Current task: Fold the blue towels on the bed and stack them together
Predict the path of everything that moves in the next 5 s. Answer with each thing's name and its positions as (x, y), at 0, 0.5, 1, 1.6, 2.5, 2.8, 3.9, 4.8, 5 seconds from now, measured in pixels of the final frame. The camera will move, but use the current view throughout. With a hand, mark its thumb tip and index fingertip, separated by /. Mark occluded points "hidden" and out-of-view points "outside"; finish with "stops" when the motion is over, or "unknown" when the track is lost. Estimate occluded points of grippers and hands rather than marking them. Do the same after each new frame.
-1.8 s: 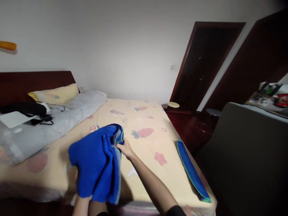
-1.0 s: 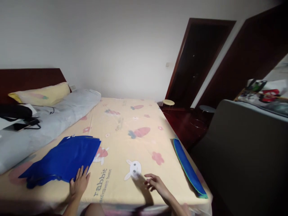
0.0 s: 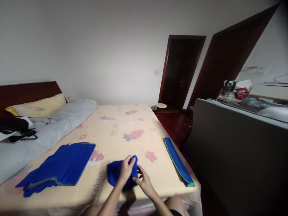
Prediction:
blue towel: (122, 172) (133, 181) (133, 181) (141, 189) (133, 163) (133, 164) (133, 152) (131, 166) (131, 167)
left hand: (134, 157)/(134, 160) (139, 173)/(139, 174) (137, 171)/(133, 175) (122, 171)/(124, 170) (93, 162)/(95, 159) (87, 165)/(86, 162) (93, 137)/(91, 137) (88, 182)/(87, 183) (82, 190)/(83, 189)
right hand: (135, 177)/(135, 166) (139, 179)/(135, 174) (135, 185)/(135, 180) (153, 167)/(151, 168) (171, 152)/(169, 153) (175, 153)/(174, 154) (171, 134)/(171, 135) (176, 175)/(173, 173) unknown

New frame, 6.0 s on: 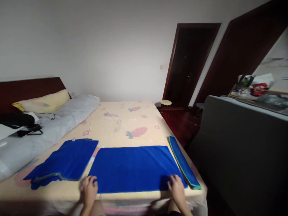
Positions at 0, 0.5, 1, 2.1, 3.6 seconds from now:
left hand: (94, 182)/(97, 178) (116, 183)/(119, 175) (112, 180)/(114, 173) (131, 164)/(134, 157) (108, 152)/(104, 148)
right hand: (170, 181)/(167, 177) (156, 182)/(151, 174) (159, 178)/(155, 171) (135, 165)/(133, 159) (164, 152)/(168, 148)

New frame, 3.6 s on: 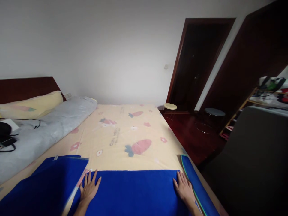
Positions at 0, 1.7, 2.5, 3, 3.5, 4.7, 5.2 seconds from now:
blue towel: (135, 194) (135, 194) (135, 194) (133, 190) (139, 210) (120, 208) (124, 213)

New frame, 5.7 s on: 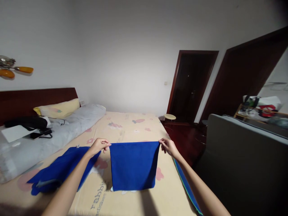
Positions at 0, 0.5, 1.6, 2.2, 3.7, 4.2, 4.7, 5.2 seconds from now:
blue towel: (134, 166) (136, 142) (136, 182) (136, 182) (136, 184) (136, 185) (135, 183) (135, 183)
left hand: (112, 145)/(110, 146) (119, 129)/(117, 130) (108, 208)/(113, 209) (132, 211)/(135, 197) (114, 198)/(113, 188) (110, 206)/(113, 200) (124, 212)/(130, 202) (125, 191)/(126, 180)
right hand: (158, 140)/(159, 144) (155, 128)/(155, 131) (162, 207)/(163, 211) (135, 215)/(134, 200) (160, 204)/(162, 199) (161, 210)/(160, 212) (145, 211)/(141, 203) (148, 191)/(149, 182)

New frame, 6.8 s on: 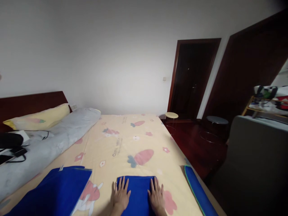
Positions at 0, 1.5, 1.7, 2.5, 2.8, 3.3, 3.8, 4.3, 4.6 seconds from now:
blue towel: (138, 197) hidden (138, 208) (139, 209) (139, 210) (139, 209) (139, 209) (139, 209) (139, 214)

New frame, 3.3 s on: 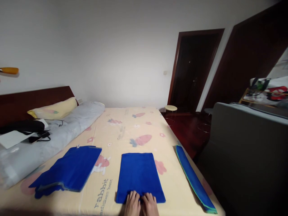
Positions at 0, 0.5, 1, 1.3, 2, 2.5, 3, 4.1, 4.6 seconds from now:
blue towel: (140, 178) (139, 178) (139, 178) (139, 181) (139, 179) (139, 179) (139, 181) (138, 182) (139, 189)
left hand: (136, 202)/(139, 195) (116, 207)/(123, 196) (114, 202)/(120, 198) (113, 202)/(117, 200) (135, 205)/(140, 196) (117, 204)/(124, 193) (117, 203)/(123, 198) (116, 204)/(122, 192) (115, 200)/(121, 194)
right hand: (145, 203)/(141, 200) (162, 205)/(158, 196) (165, 202)/(160, 198) (164, 199)/(162, 198) (147, 206)/(142, 197) (162, 205)/(156, 194) (161, 199)/(158, 197) (161, 203)/(155, 192) (161, 197)/(157, 192)

